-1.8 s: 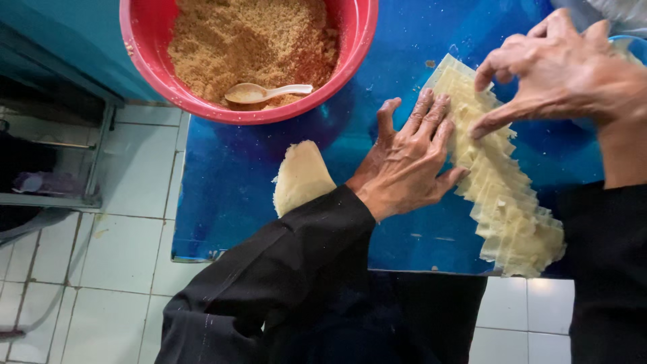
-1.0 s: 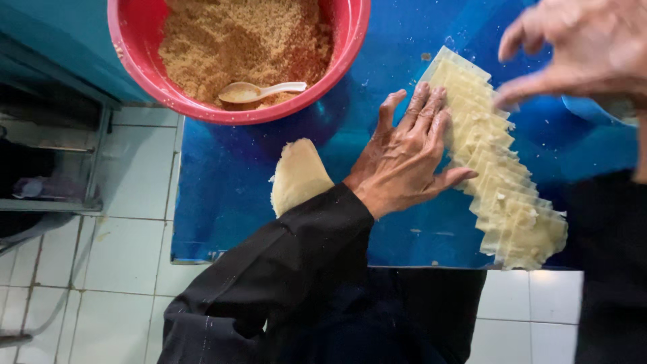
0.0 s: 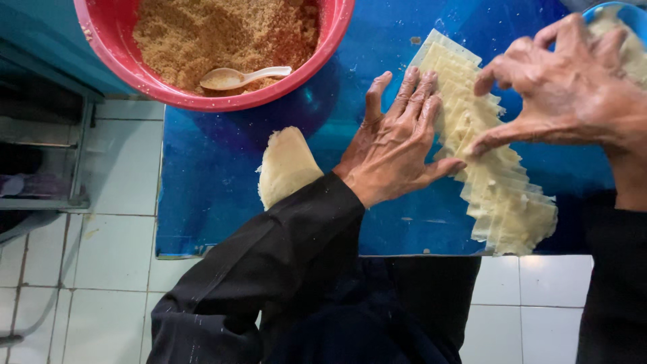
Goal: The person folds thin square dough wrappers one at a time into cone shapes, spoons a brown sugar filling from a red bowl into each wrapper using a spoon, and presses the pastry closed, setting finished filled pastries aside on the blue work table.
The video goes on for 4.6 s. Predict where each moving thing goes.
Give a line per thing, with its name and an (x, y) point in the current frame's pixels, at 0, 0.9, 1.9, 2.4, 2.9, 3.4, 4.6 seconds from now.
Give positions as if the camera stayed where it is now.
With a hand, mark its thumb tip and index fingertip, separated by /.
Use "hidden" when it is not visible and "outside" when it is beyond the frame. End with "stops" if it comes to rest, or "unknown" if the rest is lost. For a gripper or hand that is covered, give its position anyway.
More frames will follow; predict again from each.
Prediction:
left hand: (460, 162)/(430, 95) (452, 161)/(423, 98) (462, 167)/(458, 84) (467, 231)/(465, 206) (475, 232)/(471, 207) (475, 232)/(471, 207) (480, 226)/(478, 204)
right hand: (484, 157)/(489, 91) (460, 125)/(477, 64) (494, 196)/(503, 131) (485, 163)/(496, 92) (525, 208)/(541, 149) (514, 213)/(530, 149) (514, 149)/(540, 84)

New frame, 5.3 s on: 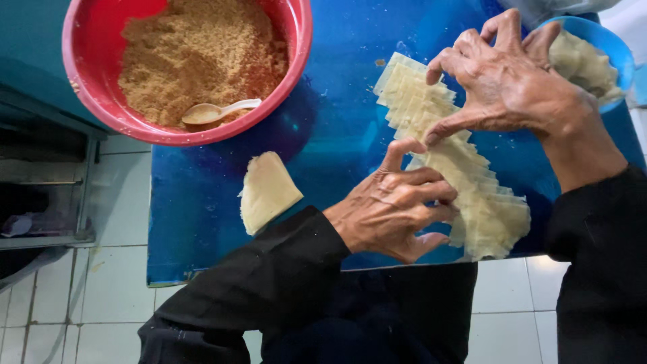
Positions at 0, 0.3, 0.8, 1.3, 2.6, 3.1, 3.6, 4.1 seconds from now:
left hand: (437, 241)/(445, 220) (427, 179)/(416, 140) (426, 173)/(405, 139) (426, 176)/(408, 136) (425, 178)/(409, 135) (425, 178)/(408, 136) stops
right hand: (435, 145)/(439, 76) (413, 116)/(421, 49) (406, 45)/(427, 1) (409, 107)/(419, 53) (392, 39)/(407, 6) (458, 28)/(458, 26) (598, 104)/(590, 102) (550, 139)/(575, 119)

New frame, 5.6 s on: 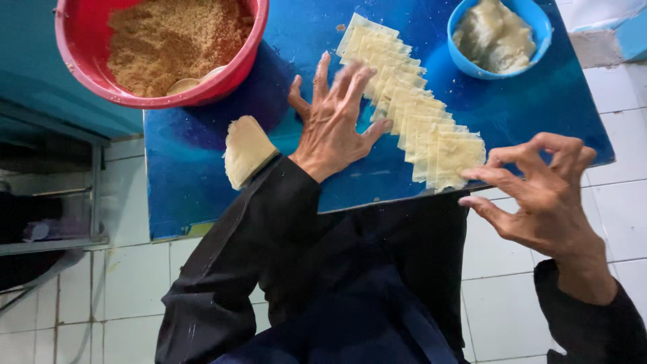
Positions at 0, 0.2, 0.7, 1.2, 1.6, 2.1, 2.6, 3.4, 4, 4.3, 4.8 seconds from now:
white plastic spoon: (198, 82) (198, 82) (198, 82) (198, 82) (198, 82) (198, 82) (198, 82) (224, 47) (142, 36) (159, 27) (167, 37)
thin dough wrapper: (460, 159) (460, 159) (471, 129) (435, 89) (336, 154) (339, 158) (336, 147) stops
stack of dough wrappers: (249, 151) (249, 151) (249, 151) (249, 151) (253, 143) (186, 130) stops
left hand: (388, 124)/(371, 67) (396, 141)/(389, 95) (426, 205)/(427, 175) (369, 183)/(360, 146) (259, 146)/(247, 103) (281, 195)/(280, 163) (292, 191)/(287, 170) (289, 180)/(279, 154) (290, 177)/(283, 150) stops
right hand: (465, 204)/(471, 176) (460, 193)/(468, 177) (496, 121)/(498, 118) (446, 79)/(454, 84) (325, 179)/(320, 174) (331, 210)/(319, 185) (270, 90)/(264, 84) (257, 43)/(269, 24) (154, 6)/(159, 7) outside (175, 1)/(185, 1)

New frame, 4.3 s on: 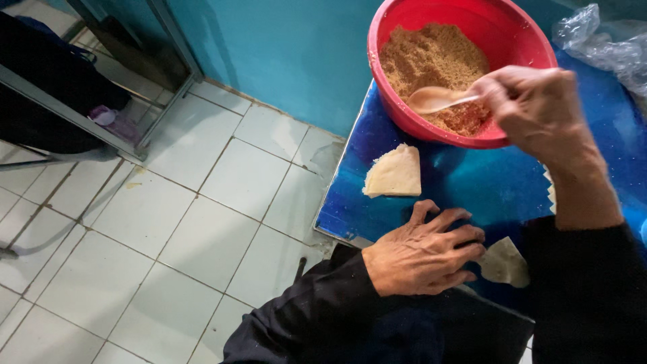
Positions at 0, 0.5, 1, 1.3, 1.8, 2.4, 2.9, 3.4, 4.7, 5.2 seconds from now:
white plastic spoon: (449, 99) (463, 117) (509, 110) (484, 133) (514, 119) (545, 129) (574, 207) (566, 297) (561, 304) (608, 288)
left hand: (469, 281)/(475, 253) (470, 286)/(479, 255) (471, 286)/(480, 256) (474, 290)/(480, 258) (472, 290)/(480, 258) (473, 290)/(482, 258) (472, 302)/(481, 271) (487, 314)/(496, 278) stops
right hand: (483, 80)/(475, 80) (492, 97)/(491, 98) (557, 90)/(545, 96) (506, 123)/(502, 124) (560, 99)/(548, 102) (584, 122)/(574, 121) (625, 213)/(609, 208) (602, 314)/(593, 298) (605, 329)/(606, 322) (644, 301)/(634, 296)

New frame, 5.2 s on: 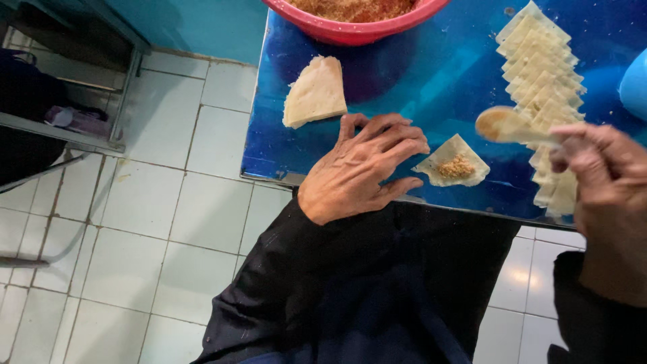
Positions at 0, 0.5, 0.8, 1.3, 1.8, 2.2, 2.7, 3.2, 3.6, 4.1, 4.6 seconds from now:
white plastic spoon: (521, 131) (374, 6) (401, 6) stops
thin dough wrapper: (453, 164) (453, 164) (453, 164) (459, 164) (460, 164) (458, 161) (462, 160) (463, 153) (462, 151) (464, 147) (470, 147)
left hand: (418, 187)/(420, 149) (413, 182)/(416, 149) (415, 176)/(414, 164) (428, 170)/(429, 163) (440, 170)/(456, 155) (441, 177)/(451, 171) (444, 170)/(449, 166) (447, 163)/(461, 150) (447, 166)/(452, 154) (453, 156)/(456, 150) (451, 158)/(466, 139)
right hand: (566, 137)/(558, 136) (403, 20)/outside (490, 136)/(491, 122) (486, 176)/(496, 170) (482, 177)/(483, 167) (467, 183)/(471, 168) (462, 191)/(471, 174) (473, 162)/(470, 148) (473, 163)/(469, 148) (462, 163)/(467, 147) (470, 155)/(475, 141)

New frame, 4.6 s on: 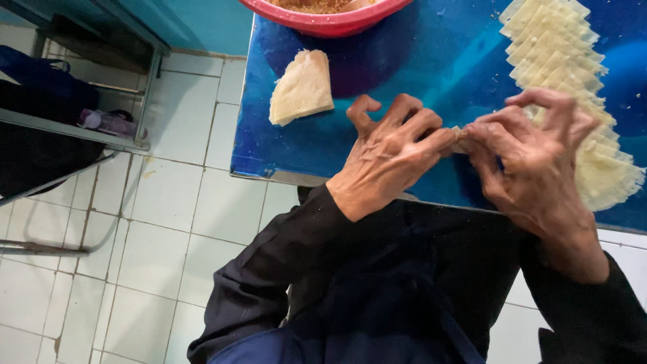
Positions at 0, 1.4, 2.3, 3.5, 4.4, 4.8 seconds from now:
thin dough wrapper: (460, 141) (383, 64) (365, 34) stops
thin dough wrapper: (614, 180) (614, 180) (614, 180) outside (453, 128) (453, 112)
left hand: (440, 152)/(453, 133) (368, 122)/(363, 84) (523, 224)/(559, 187) (522, 220)/(575, 178) (400, 136)/(409, 137) (399, 136)/(406, 126)
right hand: (464, 149)/(469, 134) (407, 82)/(406, 65) (589, 208)/(608, 187) outside (471, 172)/(473, 149) outside

